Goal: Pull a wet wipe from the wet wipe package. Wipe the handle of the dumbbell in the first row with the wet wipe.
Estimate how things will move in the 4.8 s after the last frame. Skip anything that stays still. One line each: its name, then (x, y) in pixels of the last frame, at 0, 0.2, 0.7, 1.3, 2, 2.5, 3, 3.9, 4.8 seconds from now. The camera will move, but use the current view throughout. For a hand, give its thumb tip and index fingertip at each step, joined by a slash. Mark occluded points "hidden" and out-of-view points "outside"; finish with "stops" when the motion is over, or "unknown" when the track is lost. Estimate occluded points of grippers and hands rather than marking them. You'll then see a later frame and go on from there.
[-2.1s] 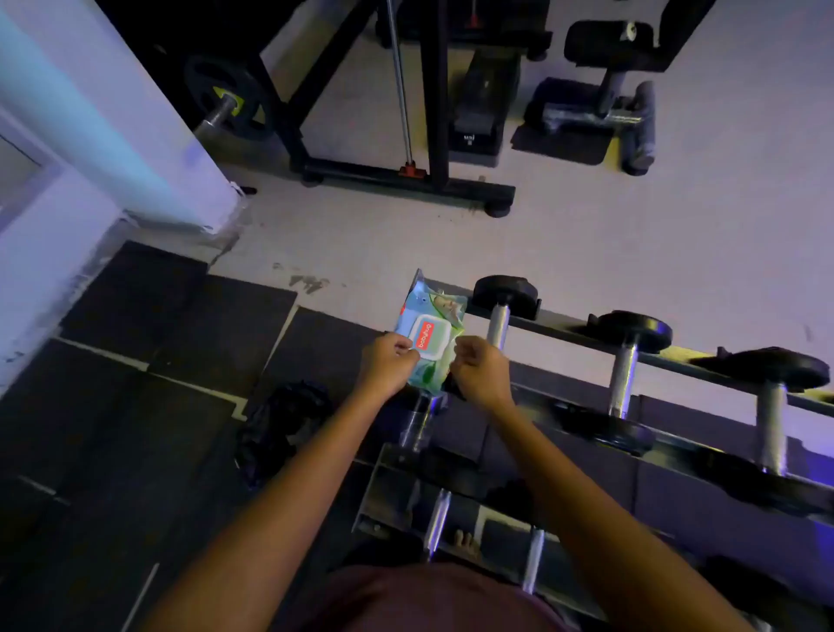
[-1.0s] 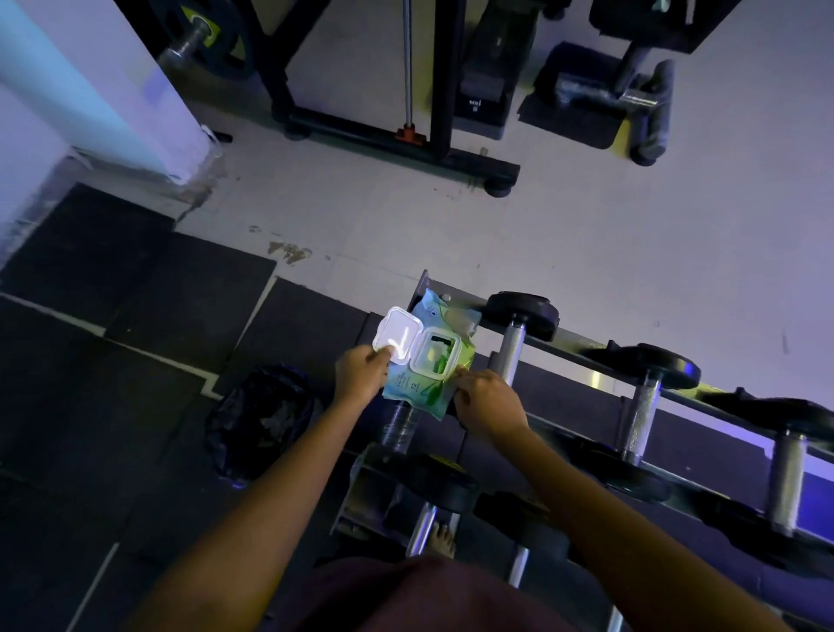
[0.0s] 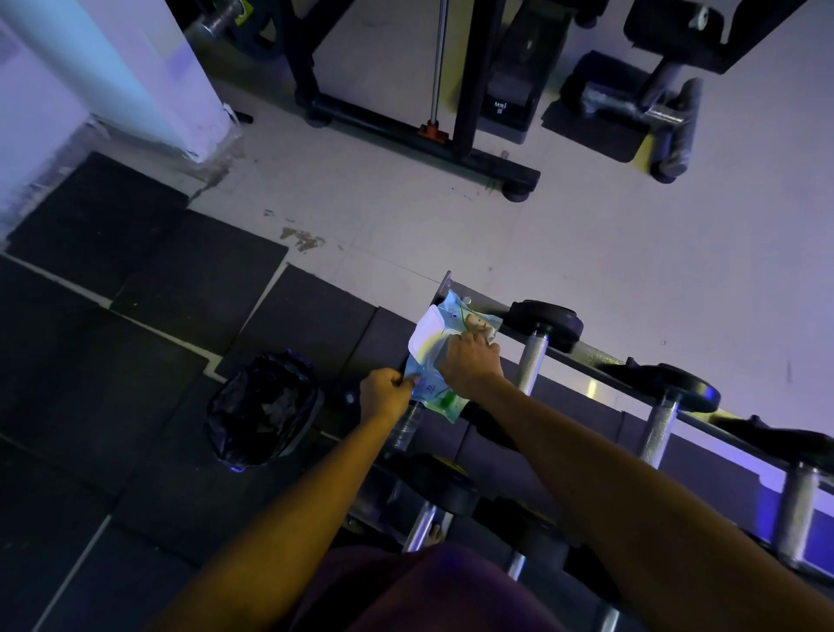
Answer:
white wet wipe: hidden hidden hidden (515, 358) (522, 395) (530, 346) (536, 339) (531, 358) (518, 383)
left hand: (420, 377)/(400, 396) (419, 378)/(396, 394) (418, 377)/(397, 396) (418, 374)/(403, 399) (506, 448)/(517, 415) (504, 446)/(500, 419) stops
right hand: (448, 357)/(458, 344) (449, 357)/(458, 355) (454, 347)/(460, 349) (558, 352)/(544, 355) (520, 404)/(525, 401) (541, 355)/(543, 357) (538, 360)/(539, 368) (526, 379)/(534, 397) (527, 399)/(524, 412)

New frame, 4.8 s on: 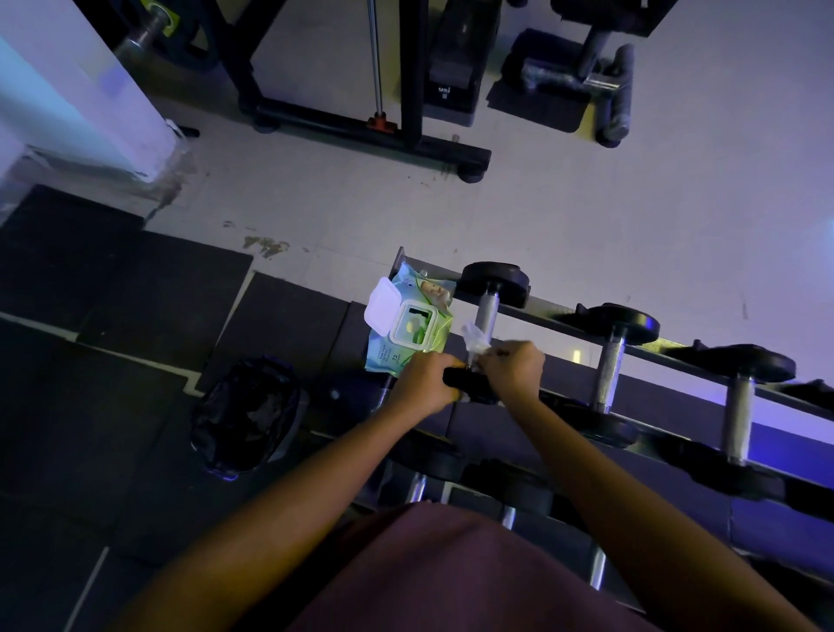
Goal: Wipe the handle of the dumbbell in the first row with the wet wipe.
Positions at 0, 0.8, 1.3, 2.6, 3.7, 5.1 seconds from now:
white wet wipe: (476, 340) (469, 349) (487, 315) (478, 330) (502, 400) (622, 391)
left hand: (469, 400)/(465, 370) (454, 349)/(484, 390) (468, 359)/(468, 380) (450, 358)/(473, 378) (466, 437)/(470, 440) (592, 418)/(580, 419)
right hand: (486, 355)/(485, 366) (473, 340)/(479, 362) (498, 316)/(496, 311) (489, 335)/(485, 336) (508, 400)/(520, 397) (627, 407)/(627, 391)

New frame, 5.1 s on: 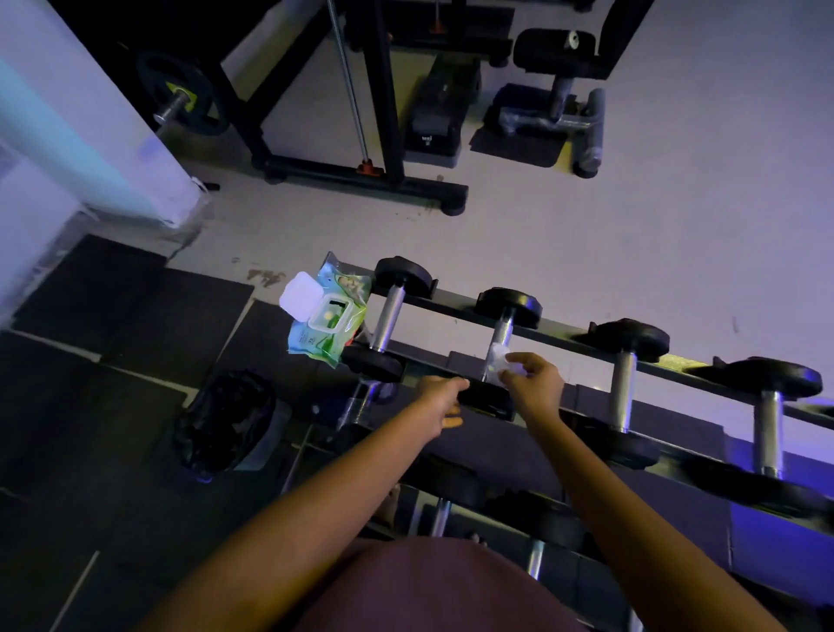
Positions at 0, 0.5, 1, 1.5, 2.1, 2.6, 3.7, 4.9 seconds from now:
white wet wipe: (499, 360) (508, 321) (501, 337) (491, 362) (496, 355) (504, 339) (493, 352) (491, 361)
left hand: (468, 383)/(462, 387) (477, 377)/(464, 391) (476, 378)/(469, 390) (475, 377)/(474, 394) (479, 377)/(495, 397) (480, 372)/(496, 388) (464, 373)/(473, 380) (464, 373)/(472, 384)
right hand: (502, 374)/(505, 361) (516, 328)/(508, 320) (508, 345)/(501, 341) (497, 373)/(493, 368) (496, 362)/(498, 358) (508, 348)/(503, 342) (497, 361)/(493, 358) (493, 370)/(489, 366)

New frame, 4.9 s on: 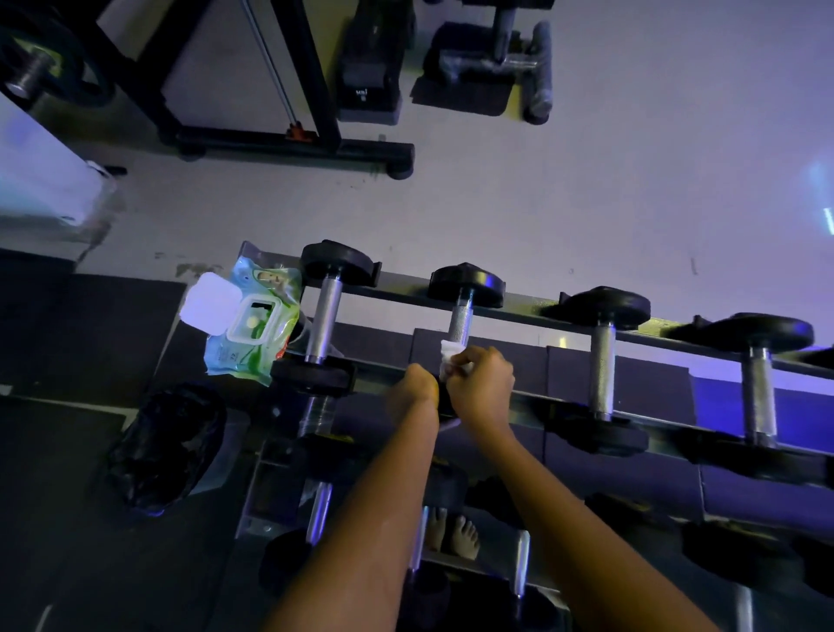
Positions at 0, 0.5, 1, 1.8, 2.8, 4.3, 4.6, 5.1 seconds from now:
white wet wipe: (452, 356) (458, 363) (629, 391) (607, 388) (608, 335) (607, 348) (600, 389) (607, 359)
left hand: (422, 375)/(434, 387) (419, 373)/(444, 399) (552, 412)/(565, 432) (574, 409)/(545, 410) (569, 408)/(538, 404) stops
right hand: (456, 366)/(451, 363) (470, 373)/(461, 372) (623, 402)/(626, 398) (616, 402)/(611, 394) (616, 345)/(611, 342) (597, 366)/(613, 366) (598, 404)/(613, 405) (597, 372)/(613, 380)

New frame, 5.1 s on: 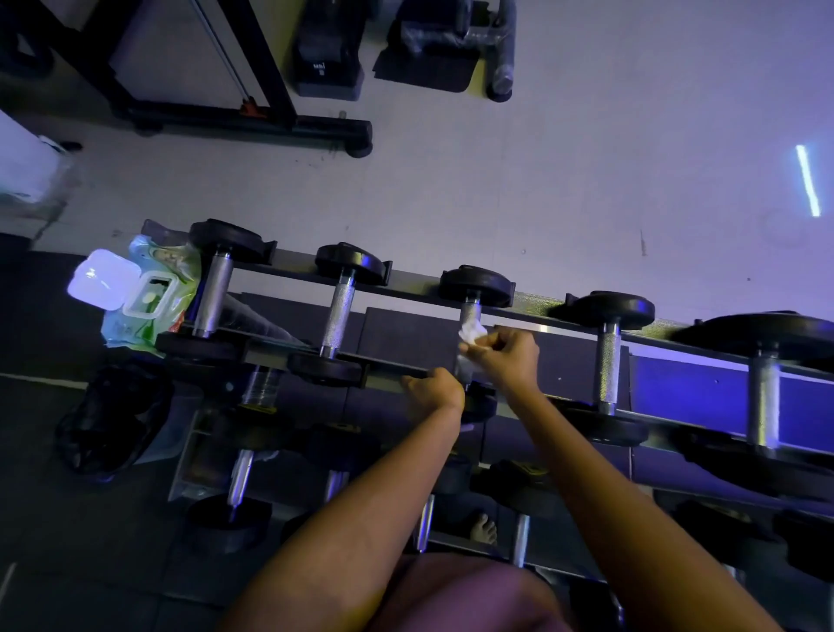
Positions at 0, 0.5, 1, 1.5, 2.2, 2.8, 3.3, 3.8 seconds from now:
white wet wipe: (472, 334) (464, 364) (465, 365) (471, 351) (466, 364) (467, 346) (476, 304) (470, 335)
left hand: (433, 375)/(415, 377) (433, 376)/(421, 376) (458, 385)/(462, 410) (455, 383)/(471, 387) (431, 371)/(460, 381) (428, 373)/(456, 387) (426, 378)/(447, 383) (426, 374)/(451, 383)
right hand: (461, 346)/(477, 353) (459, 378)/(473, 383) (467, 380)/(476, 385) (481, 368)/(475, 371) (478, 380)/(467, 378) (472, 361)/(470, 359) (482, 317)/(477, 315) (473, 348)/(473, 346)

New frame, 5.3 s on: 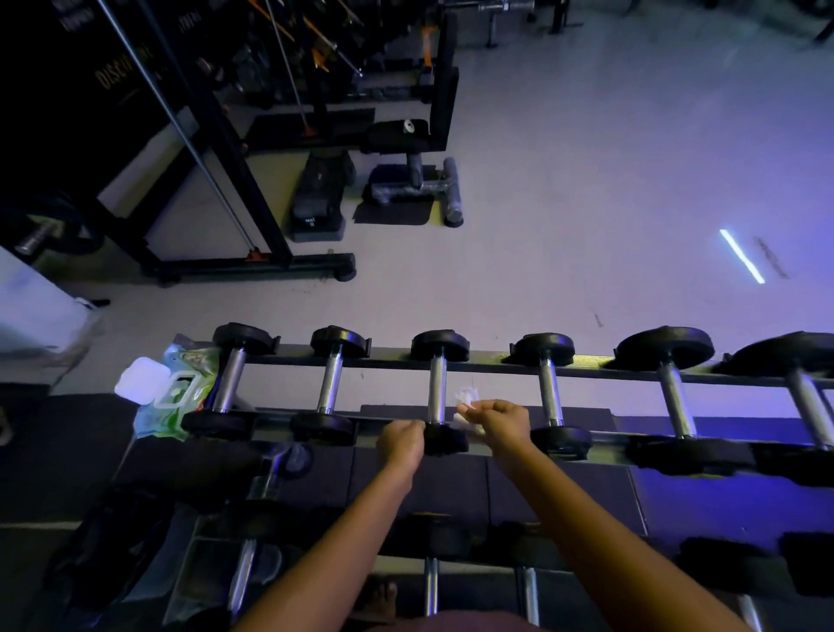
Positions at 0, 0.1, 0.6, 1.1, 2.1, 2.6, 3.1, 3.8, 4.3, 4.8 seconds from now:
white wet wipe: (465, 404) (476, 409) (525, 458) (544, 475) (606, 439) (572, 396) (549, 384) (547, 382) (551, 403) (546, 372)
left hand: (421, 424)/(428, 432) (430, 422)/(440, 430) (463, 467)/(472, 469) (481, 468)/(494, 475) (554, 456)/(565, 462) (541, 421)/(545, 433) (532, 427)/(539, 435) (522, 427)/(532, 438) stops
right hand: (458, 411)/(467, 412) (472, 417)/(479, 417) (521, 457)/(526, 458) (542, 473)/(550, 476) (603, 448)/(609, 438) (576, 402)/(579, 392) (559, 396)/(556, 387) (559, 394)/(553, 387) (562, 414)/(558, 413) (557, 384)/(552, 383)

